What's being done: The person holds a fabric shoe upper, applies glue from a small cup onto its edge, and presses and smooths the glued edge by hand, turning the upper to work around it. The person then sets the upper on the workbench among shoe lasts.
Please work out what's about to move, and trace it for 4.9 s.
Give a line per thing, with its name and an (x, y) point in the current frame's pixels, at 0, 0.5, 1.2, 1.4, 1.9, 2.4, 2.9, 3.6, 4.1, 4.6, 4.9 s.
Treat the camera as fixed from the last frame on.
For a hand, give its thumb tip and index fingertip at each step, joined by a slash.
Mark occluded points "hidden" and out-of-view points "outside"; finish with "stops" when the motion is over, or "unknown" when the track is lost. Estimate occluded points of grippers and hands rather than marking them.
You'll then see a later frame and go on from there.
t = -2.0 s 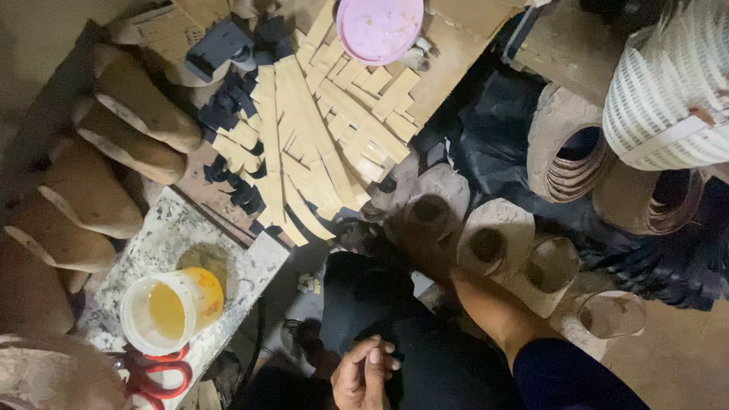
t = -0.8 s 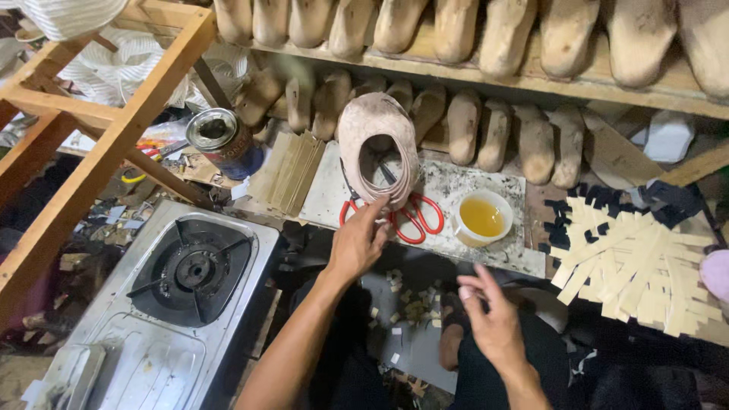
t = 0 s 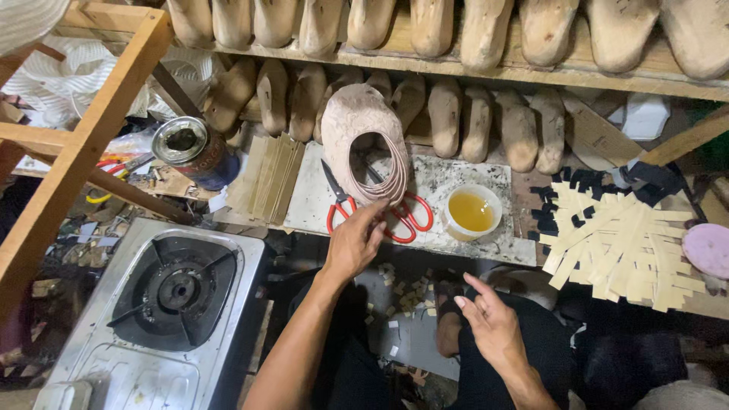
pale pink lace shoe upper: (364, 142) (335, 165) (301, 288) (310, 312) (332, 333) (398, 352) (396, 343) (326, 346) (381, 345) (383, 345) (372, 327)
left hand: (382, 225)/(384, 202) (341, 230)/(340, 233) (322, 283)/(309, 277) (328, 293)/(321, 287) (382, 289)/(391, 286) (405, 294)/(414, 285) (408, 285)/(416, 280) (359, 282)/(375, 286) (395, 286)/(407, 276) (394, 287)/(403, 274) (363, 270)/(366, 253)
right hand: (460, 301)/(469, 277) (465, 286)/(472, 261) (450, 240)/(463, 216) (455, 241)/(471, 211) (446, 290)/(445, 277) (449, 310)/(426, 294) (446, 310)/(428, 303) (459, 243)/(472, 224) (434, 316)/(415, 292) (437, 309)/(419, 297) (454, 243)/(456, 224)

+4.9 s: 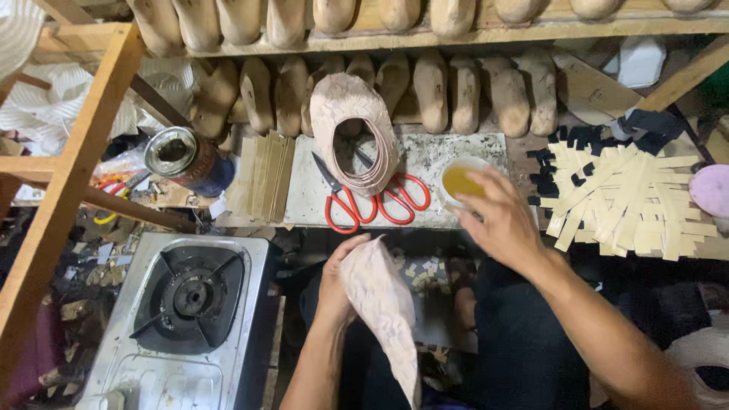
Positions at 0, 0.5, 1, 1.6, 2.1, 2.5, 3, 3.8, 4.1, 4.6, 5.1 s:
pale pink lace shoe upper: (383, 310) (374, 320) (412, 320) (397, 313) (382, 318) (376, 320) (385, 318) (393, 319) (387, 310) (379, 310) (393, 301)
left hand: (369, 255)/(370, 239) (367, 256)/(376, 246) (407, 267)/(416, 255) (383, 258)/(390, 244) (388, 268)/(400, 266) (392, 274)/(404, 270) (393, 263)/(400, 254) (401, 261)/(412, 252) (393, 257)/(405, 252) (397, 282)/(410, 283) (412, 273)/(424, 273)
right hand: (456, 218)/(456, 199) (462, 225)/(472, 222) (445, 276)/(426, 261) (435, 298)/(428, 264) (446, 210)/(461, 180) (461, 199)/(475, 170) (469, 235)/(480, 234) (453, 288)/(431, 276) (430, 301)/(421, 261) (464, 216)/(479, 182) (467, 224)/(480, 184)

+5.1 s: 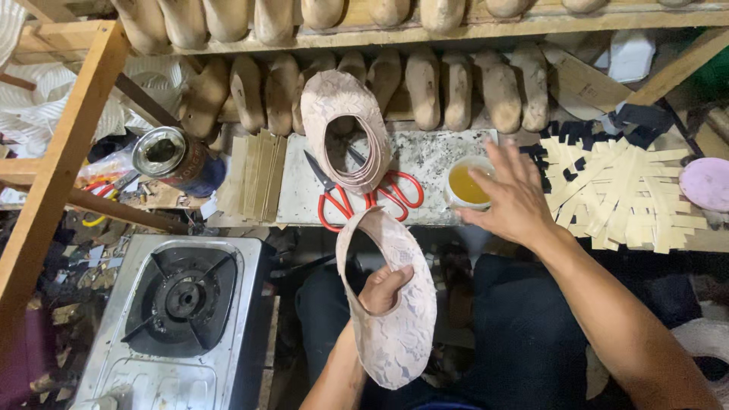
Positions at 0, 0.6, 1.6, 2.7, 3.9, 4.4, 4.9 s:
pale pink lace shoe upper: (388, 298) (391, 279) (376, 305) (360, 304) (366, 293) (361, 309) (369, 313)
left hand: (407, 270)/(419, 270) (414, 253)/(426, 248) (406, 271)/(421, 271) (388, 288)/(402, 287) (394, 277)/(410, 277) (393, 283)/(411, 282) (409, 291)/(429, 288)
right hand: (461, 220)/(473, 180) (480, 220)/(494, 212) (452, 301)/(434, 292) (469, 214)/(479, 196) (442, 308)/(427, 277) (460, 213)/(470, 185) (464, 297)/(441, 287)

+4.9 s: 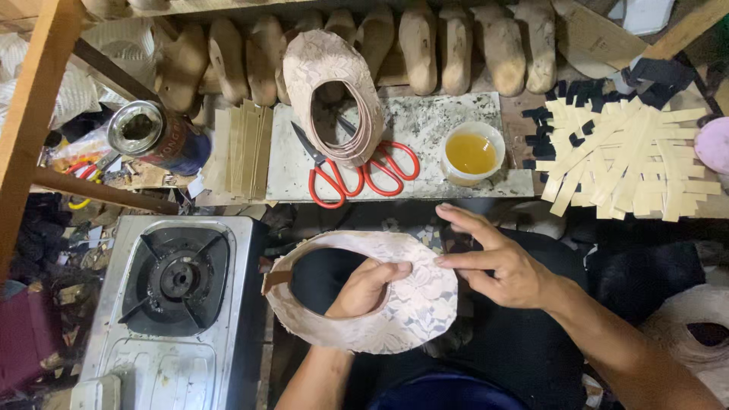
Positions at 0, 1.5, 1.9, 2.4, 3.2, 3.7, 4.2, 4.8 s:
pale pink lace shoe upper: (364, 290) (359, 304) (362, 306) (362, 313) (371, 293) (382, 296) (381, 298) (394, 285)
left hand: (405, 268)/(426, 264) (387, 264)/(399, 252) (401, 274)/(414, 259) (399, 277)/(411, 265) (377, 243)/(390, 238) (392, 259)/(396, 227) (397, 267)/(399, 227) (404, 251)/(412, 250)
right hand: (462, 272)/(438, 263) (463, 190)/(474, 182) (456, 255)/(433, 245) (450, 252)/(425, 240) (468, 190)/(473, 171) (437, 250)/(424, 224) (445, 255)/(424, 244) (430, 261)/(425, 216)

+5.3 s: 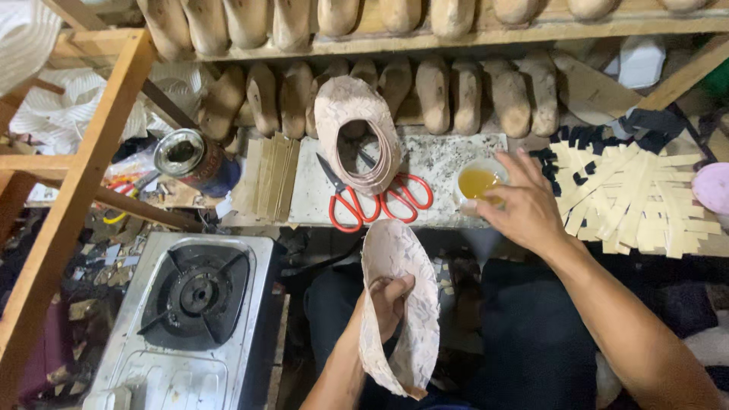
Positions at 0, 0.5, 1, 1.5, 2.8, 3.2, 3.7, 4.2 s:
pale pink lace shoe upper: (400, 307) (409, 314) (404, 309) (391, 293) (402, 290) (412, 284) (405, 287) (393, 265)
left hand: (410, 278)/(418, 281) (425, 286)/(429, 296) (415, 273)/(422, 279) (419, 286)/(425, 293) (422, 279)/(436, 280) (422, 274)/(426, 278) (409, 281)/(411, 293) (417, 279)/(431, 279)
right hand: (473, 212)/(483, 200) (458, 285)/(440, 262) (462, 299)/(442, 290) (453, 252)/(453, 225) (463, 298)/(443, 294) (443, 310)/(441, 267) (480, 218)/(490, 204) (451, 294)/(432, 265)

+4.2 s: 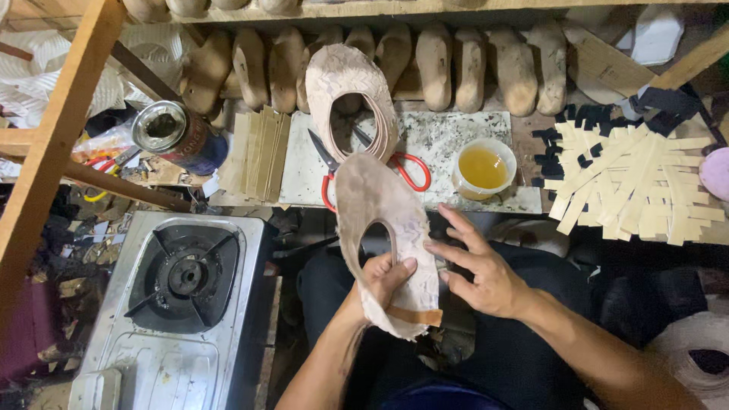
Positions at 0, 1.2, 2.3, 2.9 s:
pale pink lace shoe upper: (387, 247) (400, 257) (535, 285) outside
left hand: (412, 262)/(426, 262) (414, 265)/(428, 267) (408, 277)/(417, 268) (399, 277)/(405, 270)
right hand: (446, 277)/(427, 248) (462, 293)/(441, 279) (552, 383)/(603, 363) outside

